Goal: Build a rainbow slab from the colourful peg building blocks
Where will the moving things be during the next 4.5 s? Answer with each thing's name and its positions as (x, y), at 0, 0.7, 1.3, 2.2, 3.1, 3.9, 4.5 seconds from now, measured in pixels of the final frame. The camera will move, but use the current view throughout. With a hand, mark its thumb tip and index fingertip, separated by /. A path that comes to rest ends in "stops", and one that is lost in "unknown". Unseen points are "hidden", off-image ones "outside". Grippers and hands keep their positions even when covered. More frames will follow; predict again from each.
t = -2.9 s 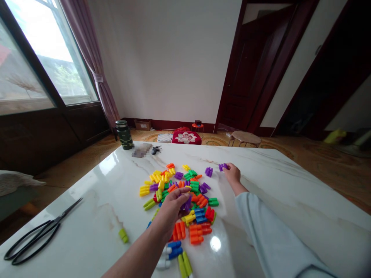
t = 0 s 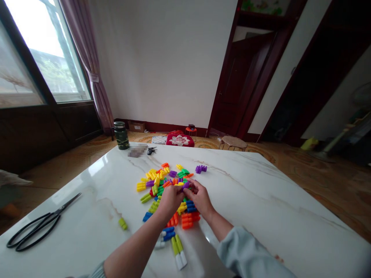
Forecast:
purple peg block: (187, 185) (207, 183) (206, 171) (203, 171) stops
purple peg block: (173, 174) (173, 174) (173, 174) (173, 174) (172, 173) (170, 172) (198, 184)
left hand: (183, 195)/(182, 200) (185, 202)/(188, 196) (185, 204)/(188, 199) (167, 190)/(171, 188) (171, 175)/(175, 170) (177, 176)/(173, 173) (171, 197)/(173, 183)
right hand: (184, 189)/(186, 179) (204, 184)/(207, 180) (205, 173)/(210, 168) (202, 173)/(205, 170) (211, 175)/(213, 172) (197, 179)/(197, 178) (192, 182)/(193, 181)

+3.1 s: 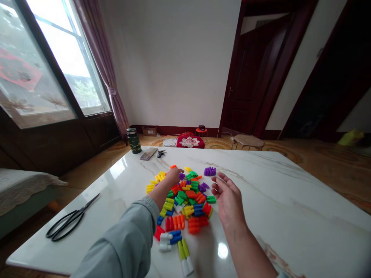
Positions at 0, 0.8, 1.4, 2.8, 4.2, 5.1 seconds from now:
purple peg block: (181, 175) (178, 174) (205, 187) (203, 187) (218, 183) (209, 176)
purple peg block: (188, 182) hidden hidden (180, 178) (184, 183) (184, 183)
left hand: (180, 178)/(184, 172) (184, 178)/(182, 176) (180, 200)/(182, 186) (182, 181)/(182, 179) (190, 183)/(187, 181) (188, 183)/(185, 181)
right hand: (216, 178)/(220, 175) (202, 182)/(204, 181) (199, 185)/(201, 184) (195, 185)/(198, 183) (216, 184)/(219, 183) (212, 175)/(211, 179)

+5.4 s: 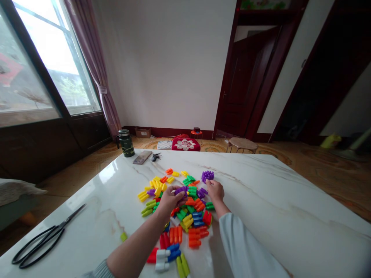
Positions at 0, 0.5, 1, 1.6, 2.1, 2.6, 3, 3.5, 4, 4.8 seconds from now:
purple peg block: (181, 191) (179, 189) (185, 187) (186, 187) (189, 183) (217, 185) (215, 180) (212, 179) (212, 179) hidden
left hand: (187, 190)/(180, 189) (181, 192)/(180, 186) (182, 187)/(183, 191) (188, 195)/(184, 190) (186, 192)/(185, 188) (183, 196)/(184, 192) (182, 197)/(183, 194) (178, 193)/(178, 190) (176, 192)/(177, 190) (152, 196)/(155, 186)
right hand: (208, 180)/(206, 184) (186, 189)/(183, 183) (184, 187)/(183, 185) (185, 190)/(187, 187) (187, 186)/(189, 180) (215, 187)/(219, 185) (213, 182)/(216, 179) (216, 183)/(215, 182) (215, 186)/(211, 183) (204, 178)/(201, 175)

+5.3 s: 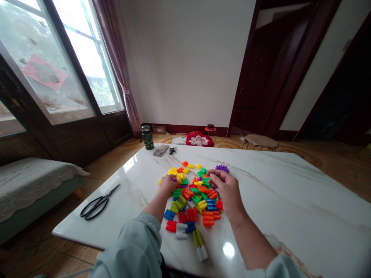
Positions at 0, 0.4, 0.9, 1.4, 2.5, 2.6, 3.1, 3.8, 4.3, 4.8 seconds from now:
purple peg block: (174, 179) (174, 173) (209, 181) (212, 185) (217, 182) (217, 183) (214, 183) (215, 185) (208, 179) (208, 183)
purple peg block: hidden hidden hidden hidden (203, 193) (203, 193) hidden hidden (198, 183) (198, 184)
left hand: (174, 183)/(176, 177) (179, 176)/(179, 172) (207, 177)/(206, 175) (189, 214)/(193, 211) (200, 204)/(202, 198) (199, 203)/(202, 195) (199, 196)/(207, 192) (199, 195)/(205, 191) (198, 176)/(199, 177) unknown
right hand: (210, 174)/(208, 172) (215, 173)/(213, 171) (203, 184)/(204, 185) (209, 189)/(211, 190) (220, 185)/(216, 177) (220, 186)/(216, 176) (215, 186)/(213, 183) (212, 187)/(212, 184) (210, 175)/(207, 175) unknown

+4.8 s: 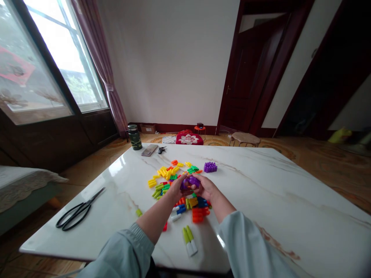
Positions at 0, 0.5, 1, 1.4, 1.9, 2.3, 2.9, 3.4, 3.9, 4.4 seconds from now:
purple peg block: (196, 180) (196, 183) (194, 185) (198, 179) (197, 176) (222, 179) (219, 172) (216, 170) stops

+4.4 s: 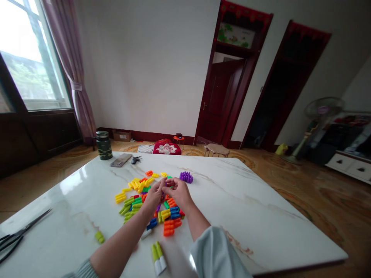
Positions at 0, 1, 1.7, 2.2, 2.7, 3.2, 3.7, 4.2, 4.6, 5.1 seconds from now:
purple peg block: (164, 189) (171, 186) (192, 185) (192, 191) (186, 186) (184, 181) stops
lime and white peg block piece: (158, 258) (158, 258) (158, 258) (158, 258) (158, 258) (158, 258) (158, 258) (158, 258) (152, 250) (165, 192)
blue and white peg block piece: (149, 229) (149, 229) (149, 229) (149, 229) (149, 229) (149, 229) (149, 229) (148, 228) (150, 227) (154, 190)
left hand: (167, 180)/(168, 179) (171, 185)/(171, 191) (172, 191)/(170, 188) (171, 193)/(170, 190) (171, 191)/(170, 189) (170, 192)/(169, 191) (155, 193)/(160, 190) (144, 235)/(147, 220) (143, 241)/(153, 215) (157, 194)/(158, 187)
right hand: (161, 188)/(164, 184) (164, 190)/(167, 185) (188, 187)/(191, 184) (190, 194)/(192, 190) (186, 189)/(186, 186) (183, 188)/(181, 185) (182, 188)/(181, 186) (160, 217)/(163, 216) (152, 259)/(149, 241) (162, 196)/(162, 195)

